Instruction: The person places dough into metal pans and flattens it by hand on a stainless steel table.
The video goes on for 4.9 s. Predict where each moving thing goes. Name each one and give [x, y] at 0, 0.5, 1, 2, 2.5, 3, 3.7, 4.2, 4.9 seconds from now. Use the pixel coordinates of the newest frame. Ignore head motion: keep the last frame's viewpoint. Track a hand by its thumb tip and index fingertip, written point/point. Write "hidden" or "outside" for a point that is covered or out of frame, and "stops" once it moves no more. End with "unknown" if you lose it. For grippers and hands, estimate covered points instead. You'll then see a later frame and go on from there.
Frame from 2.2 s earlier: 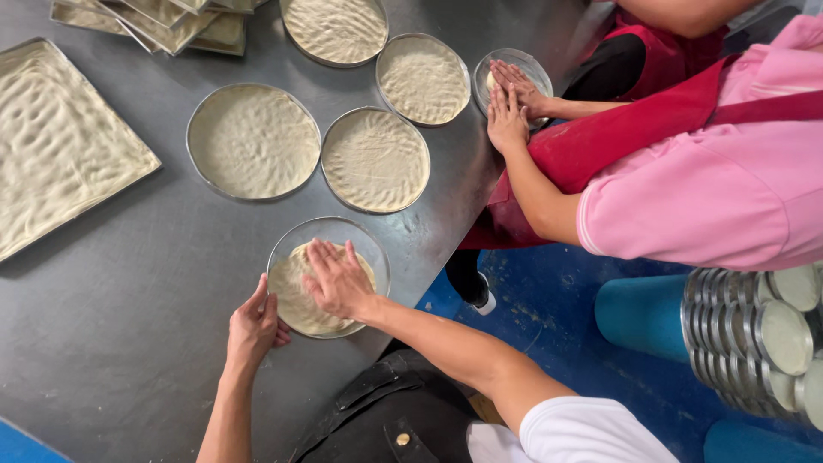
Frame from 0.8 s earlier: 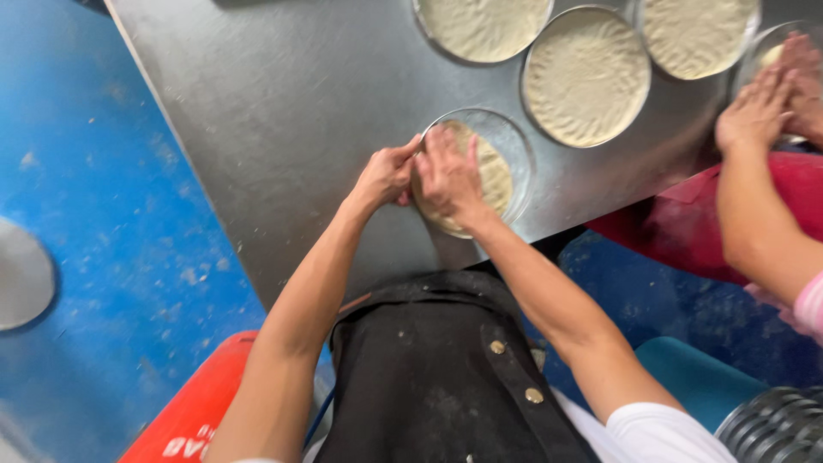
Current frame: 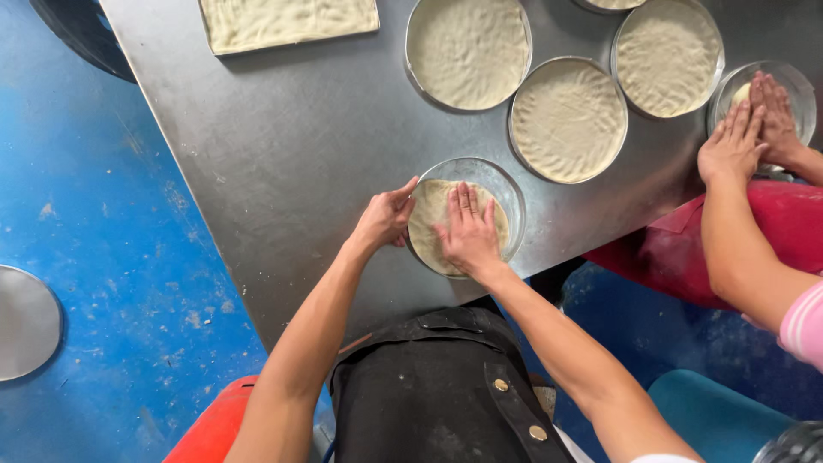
round metal pan with dough: [464, 217] [468, 212] [469, 205] [450, 185] [455, 178] [446, 197] [448, 186] [448, 192] [455, 202]
left hand: [413, 194]/[418, 173] [411, 194]/[421, 173] [412, 194]/[423, 174] [457, 207]/[457, 162] [408, 142]/[399, 124] [392, 175]/[400, 157] [393, 169]/[405, 156] [396, 173]/[401, 148] [403, 180]/[409, 158]
right hand: [443, 207]/[461, 173] [429, 200]/[445, 165] [419, 210]/[428, 175] [447, 183]/[462, 152] [450, 185]/[469, 149] [414, 194]/[426, 157] [397, 208]/[402, 173] [421, 218]/[428, 185] [442, 181]/[455, 156]

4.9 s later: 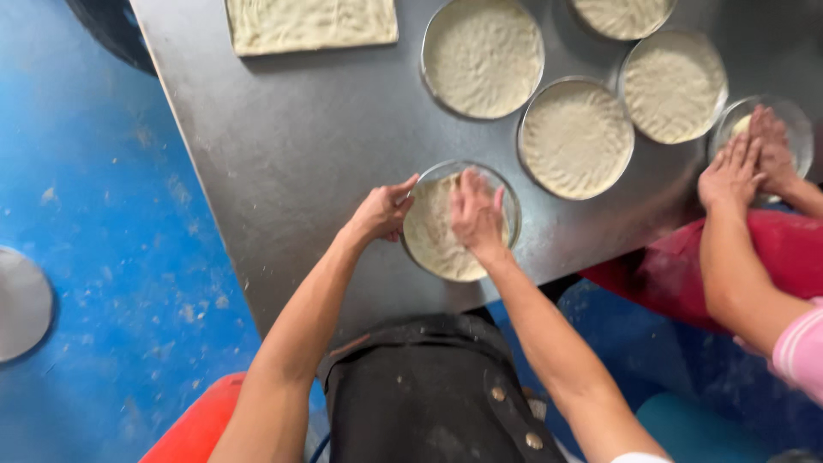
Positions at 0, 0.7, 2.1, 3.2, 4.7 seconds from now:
round metal pan with dough: [460, 220] [462, 225] [466, 207] [471, 228] [470, 239]
left hand: [410, 197]/[417, 174] [412, 198]/[422, 180] [414, 204]/[420, 171] [424, 210]/[428, 180] [425, 215]/[431, 184]
right hand: [448, 198]/[463, 173] [429, 209]/[443, 178] [481, 218]/[507, 191] [458, 233]/[476, 199] [435, 261]/[436, 227]

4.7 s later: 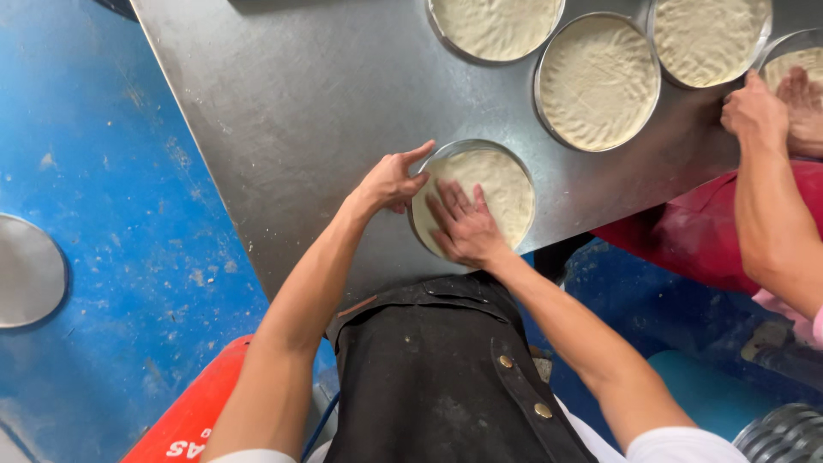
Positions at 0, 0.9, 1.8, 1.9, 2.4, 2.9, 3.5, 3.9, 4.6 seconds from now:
round metal pan with dough: [472, 201] [473, 184] [481, 190] [480, 194] [484, 183] [482, 193] [483, 181] [415, 168] [400, 163]
left hand: [425, 176]/[430, 142] [416, 158]/[425, 137] [427, 169]/[438, 144] [426, 169]/[439, 144] [431, 168]/[436, 143] [432, 171]/[440, 151] [424, 172]/[431, 145] [437, 162]/[426, 119] [453, 177]/[436, 136]
right hand: [436, 225]/[436, 189] [415, 188]/[425, 150] [447, 173]/[462, 144] [430, 190]/[443, 152] [443, 161]/[455, 135] [444, 174]/[452, 150] [463, 143]/[466, 129] [487, 172]/[485, 158] [462, 185]/[468, 178]

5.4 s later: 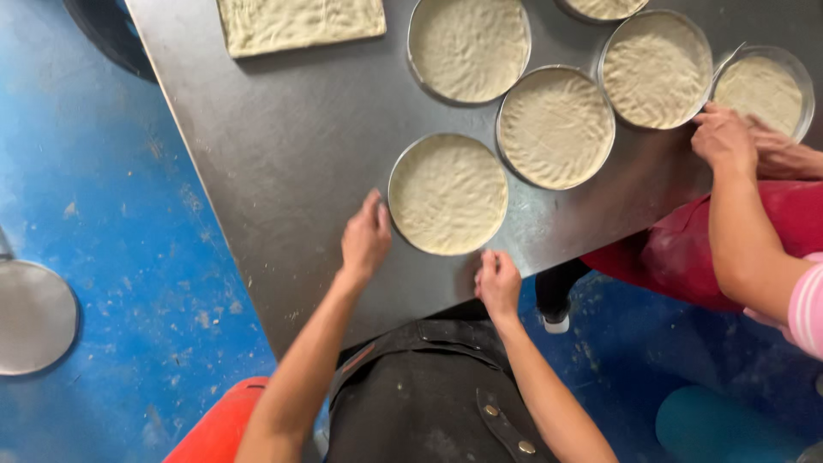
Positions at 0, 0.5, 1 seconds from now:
round metal pan with dough: [447, 194] [444, 217] [445, 205]
right hand: [485, 256]/[480, 261] [393, 259]/[390, 223] [416, 208]/[424, 172]

